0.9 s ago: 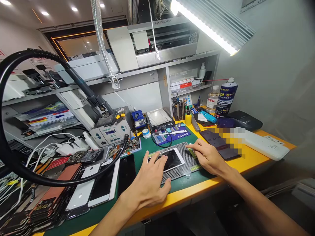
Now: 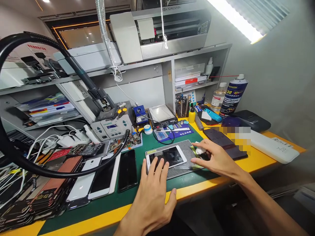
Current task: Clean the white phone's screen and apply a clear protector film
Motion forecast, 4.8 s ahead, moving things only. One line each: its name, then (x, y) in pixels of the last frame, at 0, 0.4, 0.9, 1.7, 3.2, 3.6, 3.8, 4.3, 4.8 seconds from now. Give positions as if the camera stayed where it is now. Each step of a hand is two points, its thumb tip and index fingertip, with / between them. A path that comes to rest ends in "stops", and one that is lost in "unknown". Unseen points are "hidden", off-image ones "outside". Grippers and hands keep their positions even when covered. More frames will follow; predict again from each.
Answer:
small white cleaning wipe: (200, 150) (200, 156) (200, 157) (195, 159) (191, 155) (193, 156) (193, 156) (191, 155) (196, 157)
left hand: (175, 190)/(170, 164) (174, 196)/(168, 168) (168, 196)/(165, 168) (164, 193)/(161, 168) (157, 185)/(156, 168) (156, 186)/(155, 169) (155, 185)/(155, 169) (155, 183)/(155, 168) (157, 185)/(156, 171)
right hand: (191, 159)/(191, 145) (191, 165)/(192, 147) (192, 162)/(191, 149) (189, 161)/(188, 152) (191, 163)/(185, 155) (193, 166)/(187, 156) (192, 165)/(186, 156) (193, 165)/(184, 155) (201, 167)/(184, 159)

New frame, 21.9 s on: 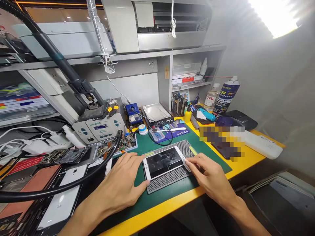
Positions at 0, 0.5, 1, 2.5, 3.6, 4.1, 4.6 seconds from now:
small white cleaning wipe: (187, 164) (175, 165) (150, 175) (150, 173) (156, 175) (179, 163) (195, 158)
left hand: (144, 178)/(148, 158) (140, 178)/(142, 156) (134, 176)/(141, 158) (131, 171)/(142, 163) (133, 174)/(145, 166) (132, 178)/(144, 166) (135, 174)/(145, 164)
right hand: (188, 162)/(185, 164) (179, 171)/(173, 167) (159, 181)/(150, 176) (156, 184)/(151, 172) (162, 183)/(156, 170) (191, 173)/(178, 162) (201, 160)/(190, 153)

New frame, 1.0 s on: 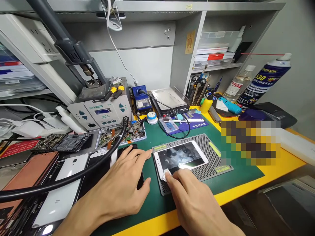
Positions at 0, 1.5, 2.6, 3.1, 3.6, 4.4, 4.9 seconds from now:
small white cleaning wipe: (166, 175) (165, 173) (172, 175) (200, 164) (222, 159) (188, 164) (196, 162)
left hand: (146, 175)/(153, 153) (142, 169)/(154, 160) (144, 173)/(159, 163) (142, 175)/(157, 164) (147, 172)/(159, 161) (154, 175)/(163, 159) (161, 177)/(164, 160)
right hand: (178, 185)/(165, 177) (174, 188)/(165, 171) (180, 186)/(171, 169) (217, 177)/(200, 162) (230, 162)/(215, 153) (200, 179)/(187, 164) (197, 172)/(192, 163)

